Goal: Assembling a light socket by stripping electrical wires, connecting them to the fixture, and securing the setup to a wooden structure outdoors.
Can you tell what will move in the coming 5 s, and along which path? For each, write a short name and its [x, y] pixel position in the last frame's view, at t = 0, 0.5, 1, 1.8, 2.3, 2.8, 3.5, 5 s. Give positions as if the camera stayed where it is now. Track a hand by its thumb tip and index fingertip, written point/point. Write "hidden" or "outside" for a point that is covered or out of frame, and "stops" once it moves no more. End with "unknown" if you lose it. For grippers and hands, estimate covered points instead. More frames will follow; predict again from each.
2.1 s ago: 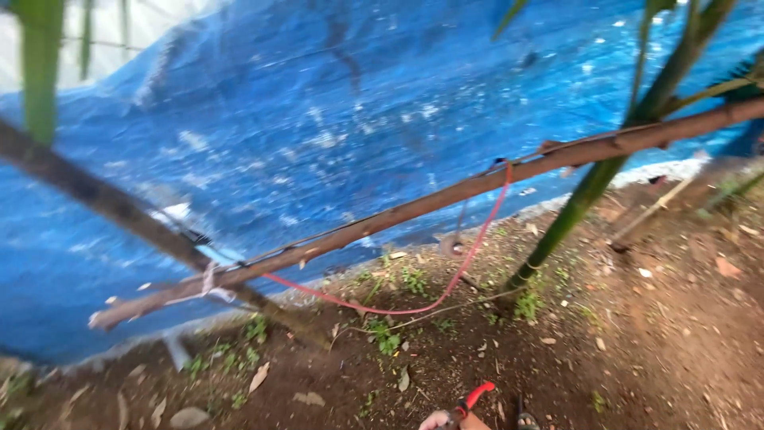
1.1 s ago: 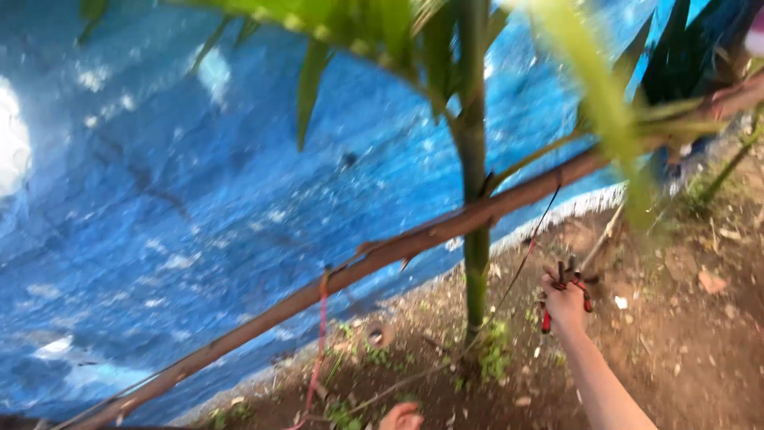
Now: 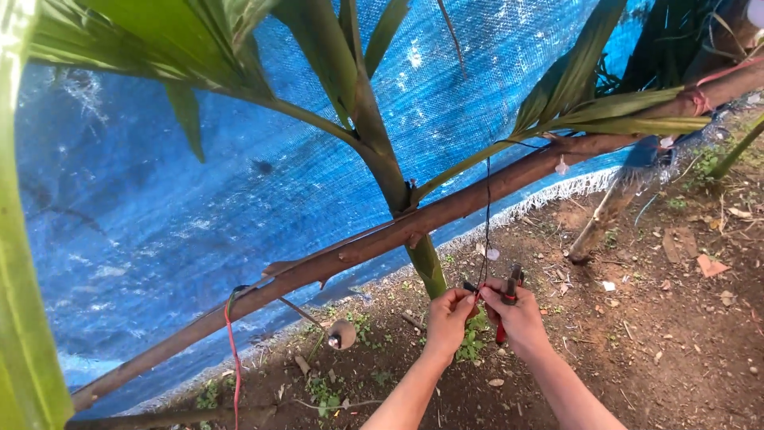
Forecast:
red-handled pliers: [509, 301] [500, 299] [507, 297] [506, 277] [515, 273] [516, 275] [509, 270] [502, 286]
long beige electrical cable: [460, 320] [451, 345] [456, 339] [456, 310] [462, 294] [464, 294] [459, 302] [448, 312]
left hand: [474, 297]/[477, 300] [466, 298]/[464, 302] [472, 301]/[469, 300] [471, 293]/[474, 289] [476, 281]/[482, 284] [480, 282]/[485, 285] [464, 278]/[465, 267] [456, 299]/[459, 297]
right hand: [484, 294]/[479, 288] [475, 294]/[469, 283] [477, 293]/[475, 292] [476, 273]/[477, 275] [482, 269]/[485, 266] [486, 270]/[487, 270] [482, 268]/[480, 264] [466, 296]/[468, 288]

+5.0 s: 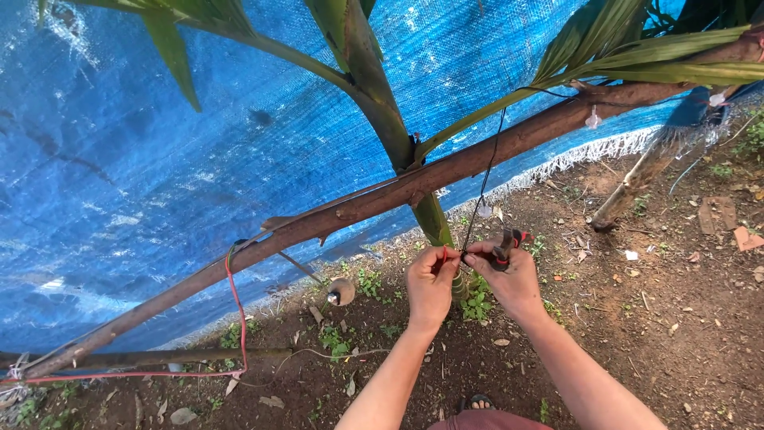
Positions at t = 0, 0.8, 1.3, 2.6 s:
red-handled pliers: [505, 248] [506, 245] [493, 249] [450, 371]
long beige electrical cable: [446, 272] [451, 277] [439, 316] [395, 337]
left hand: [457, 259]/[459, 258] [459, 256]/[458, 268] [456, 252]/[458, 244] [347, 303]/[354, 283]
right hand: [466, 257]/[470, 249] [474, 246]/[470, 246] [464, 246]/[460, 240] [429, 369]/[425, 369]

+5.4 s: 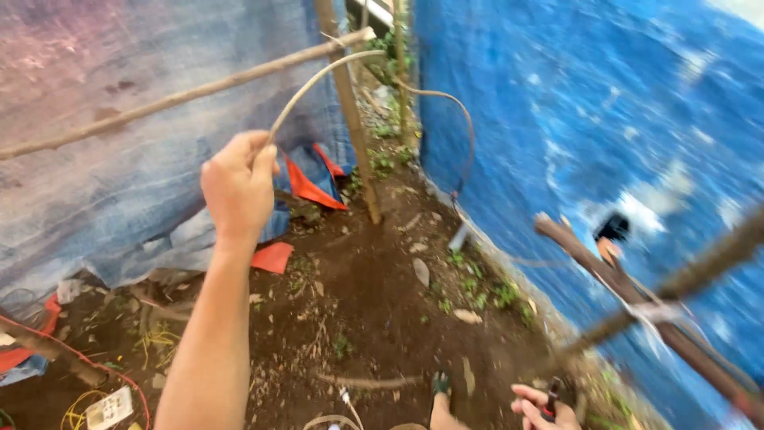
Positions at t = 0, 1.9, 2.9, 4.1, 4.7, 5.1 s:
red-handled pliers: [550, 403] hidden [467, 14] [392, 96] [385, 116] [389, 120]
long beige electrical cable: [292, 105] hidden outside [358, 55] [362, 67] [363, 69]

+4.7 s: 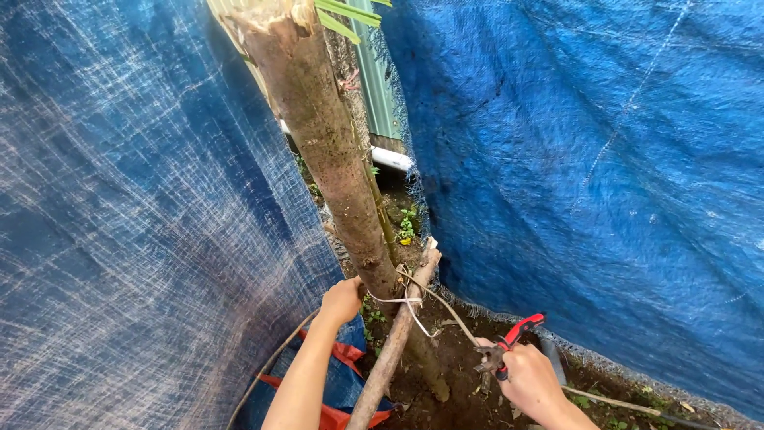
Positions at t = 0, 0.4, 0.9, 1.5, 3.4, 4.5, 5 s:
red-handled pliers: [504, 346] [503, 343] [509, 328] [513, 308] [533, 300] outside outside
long beige electrical cable: [412, 279] [400, 271] [313, 291] [329, 320] [310, 374] [447, 290] [451, 306]
left hand: [352, 297]/[370, 285] [358, 396]/[355, 390] unknown
right hand: [509, 371]/[514, 381] [511, 371]/[514, 377] [491, 348]/[504, 353] [491, 327]/[509, 330] [503, 309]/[506, 288] outside/[600, 429] outside/[624, 406]

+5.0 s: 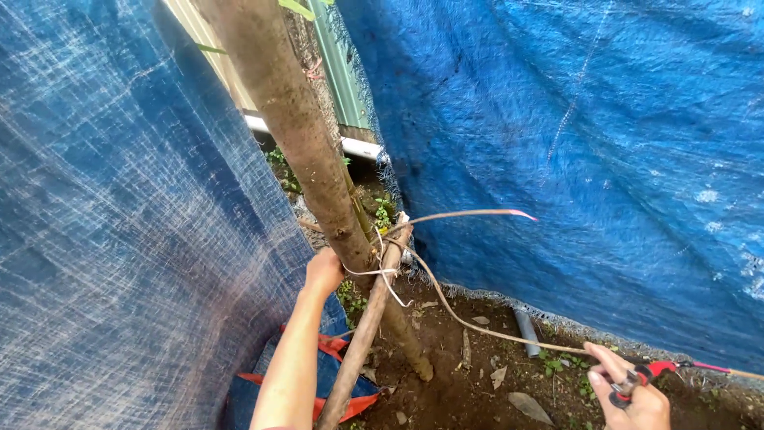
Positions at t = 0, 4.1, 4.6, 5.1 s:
red-handled pliers: [636, 381] [534, 297] [558, 319] [615, 413]
long beige electrical cable: [430, 275] [404, 200] [438, 156] [535, 212]
left hand: [336, 265]/[344, 260] [41, 187]/[42, 181] outside outside
right hand: [595, 374]/[590, 344] [509, 282]/[501, 251] [526, 306]/[522, 274] [593, 385]/[587, 345]

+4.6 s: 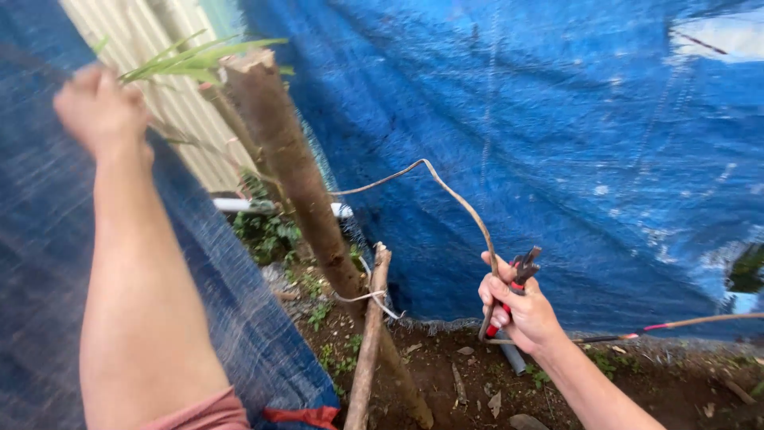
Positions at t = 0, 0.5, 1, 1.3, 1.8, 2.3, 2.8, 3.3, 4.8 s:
red-handled pliers: [514, 284] [577, 348] outside outside outside outside outside outside hidden
long beige electrical cable: [394, 176] [474, 201] [701, 310] outside outside outside outside outside outside
left hand: [110, 78]/[112, 88] outside [740, 257]/[733, 263] outside outside [753, 205]/outside outside outside unknown
right hand: [488, 280]/[479, 258] [554, 329]/[542, 302] [748, 395]/[742, 357] outside outside outside outside outside unknown

